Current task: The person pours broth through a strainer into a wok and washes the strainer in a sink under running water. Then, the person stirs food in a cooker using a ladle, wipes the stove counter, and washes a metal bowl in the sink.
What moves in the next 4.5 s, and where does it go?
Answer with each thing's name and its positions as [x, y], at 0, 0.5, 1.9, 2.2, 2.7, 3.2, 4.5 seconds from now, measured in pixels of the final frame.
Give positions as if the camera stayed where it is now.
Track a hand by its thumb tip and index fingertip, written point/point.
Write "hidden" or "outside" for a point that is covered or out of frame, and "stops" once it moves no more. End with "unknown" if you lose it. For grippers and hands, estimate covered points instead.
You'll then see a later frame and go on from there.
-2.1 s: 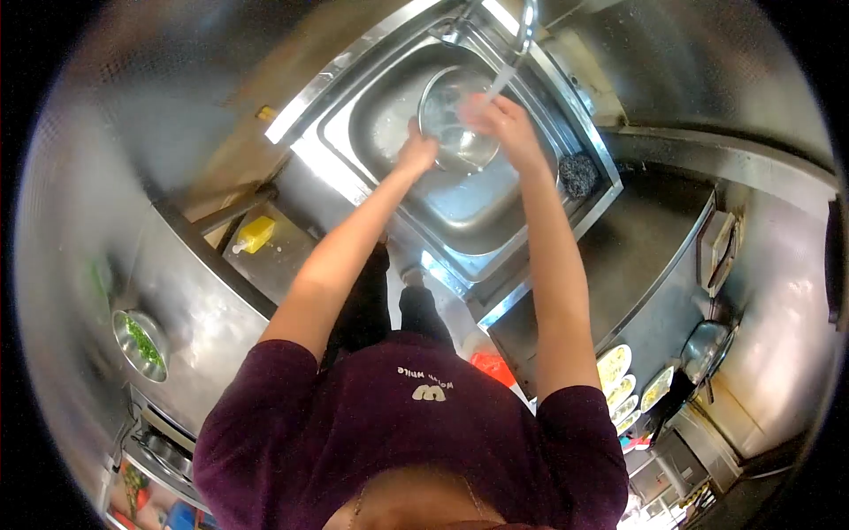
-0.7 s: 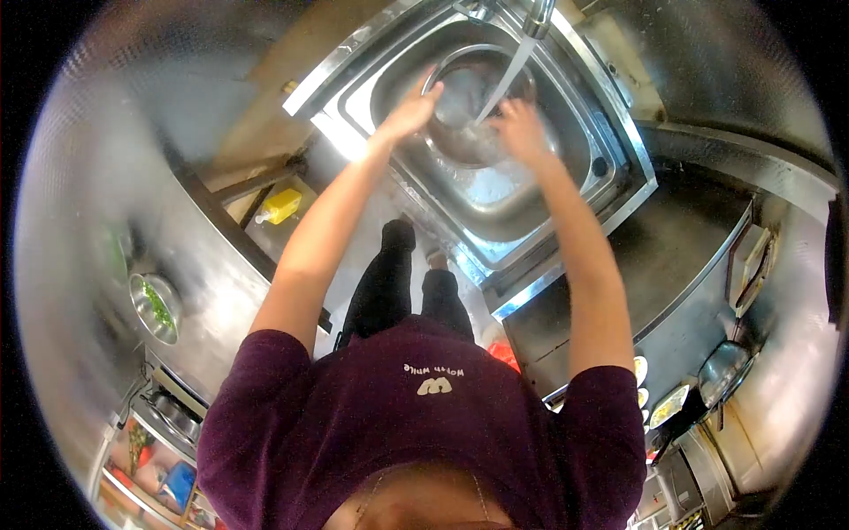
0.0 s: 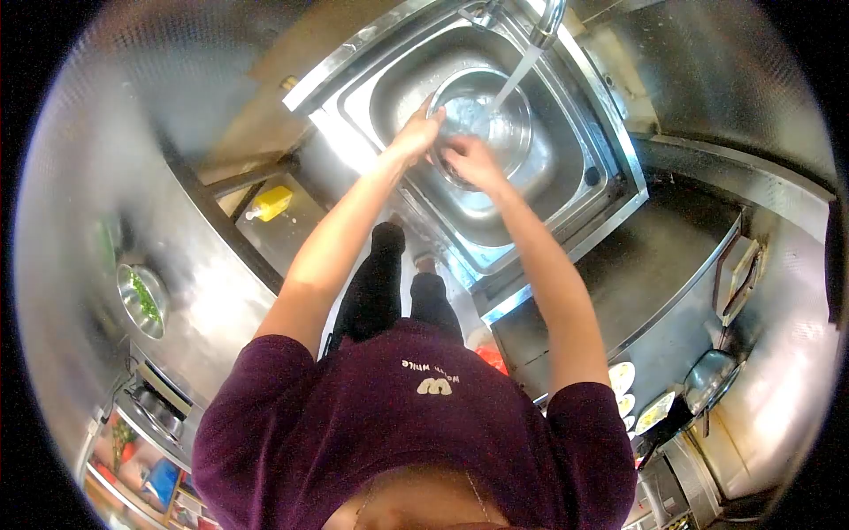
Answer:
metal bowl: [479, 126] [492, 121] [498, 148] [501, 117] [523, 142] [481, 119] [485, 103]
steel wool scourer: [451, 156] [457, 151] [475, 88] hidden hidden hidden [483, 204]
left hand: [444, 108]/[431, 96] [454, 108]/[449, 83] [448, 146]/[451, 131] [456, 124]/[451, 92] [502, 99]/[498, 97] [458, 68]/[469, 93] [520, 145]/[515, 146]
right hand: [450, 152]/[455, 139] [450, 147]/[456, 129] [462, 115]/[453, 95] [529, 122]/[547, 123] [532, 163]/[541, 165] [472, 100]/[474, 85] [526, 110]/[515, 111]

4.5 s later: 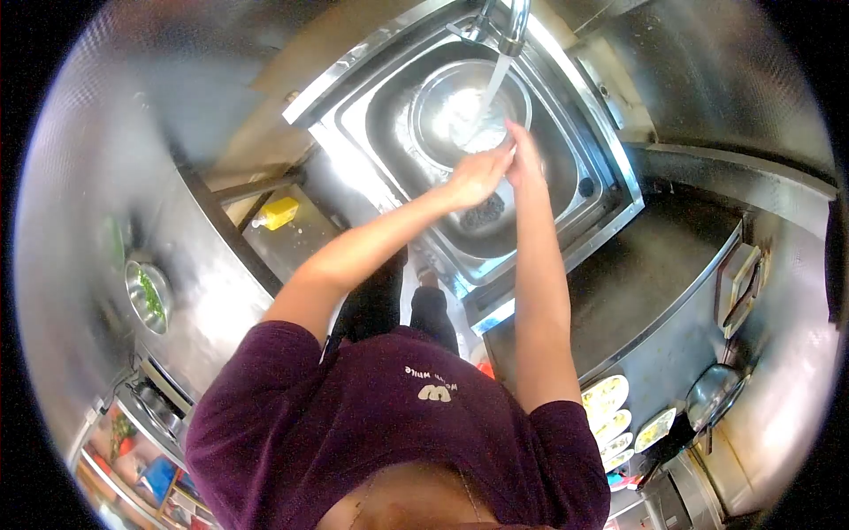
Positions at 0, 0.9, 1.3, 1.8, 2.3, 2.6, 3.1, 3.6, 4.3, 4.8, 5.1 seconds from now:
metal bowl: [471, 115] [478, 152] [458, 149] [477, 158] [479, 152] [477, 157] [497, 155] [480, 153] [490, 149] [529, 212] [533, 506]
left hand: [503, 155]/[502, 156] [439, 131]/[427, 126] [423, 147]/[423, 134] [484, 132]/[486, 124] [437, 37]/[429, 6] [365, 117]/[345, 90] [492, 104]/[483, 81] [447, 66]/[428, 33] [474, 37]/[466, 20] [465, 178]/[468, 167] [468, 244]/[467, 228]
right hand: [511, 120]/[503, 122] [522, 164]/[515, 161] [465, 106]/[463, 105] [505, 135]/[510, 130] [522, 157]/[519, 160] [516, 156]/[516, 160] [530, 157]/[537, 164] [512, 158]/[519, 166] [516, 156]/[523, 159] [530, 272]/[540, 286] [507, 492]/[512, 508]

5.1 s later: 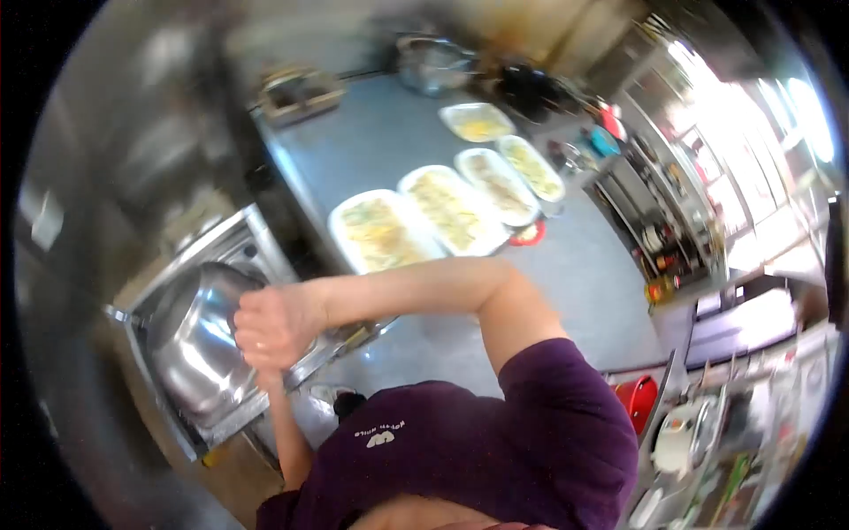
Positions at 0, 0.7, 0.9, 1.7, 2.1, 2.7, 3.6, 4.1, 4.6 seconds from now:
metal bowl: [206, 338] [579, 446] [552, 460] [575, 439] [584, 439] hidden hidden hidden hidden
left hand: [270, 352]/[264, 352] [438, 355]/[430, 357] [475, 322]/[468, 322] [578, 332]/[572, 327] [573, 354]/[565, 352] [607, 350]/[597, 347] [594, 347]/[592, 343] [638, 296]/[634, 297] [669, 291]/[666, 292]
right hand: [270, 346]/[274, 342] [579, 429]/[577, 431] [564, 472]/[560, 475] [570, 442]/[566, 446] [574, 439]/[575, 441] [604, 371]/[600, 372] [619, 363]/[619, 363] [664, 324]/[661, 325] [680, 319]/[677, 321]

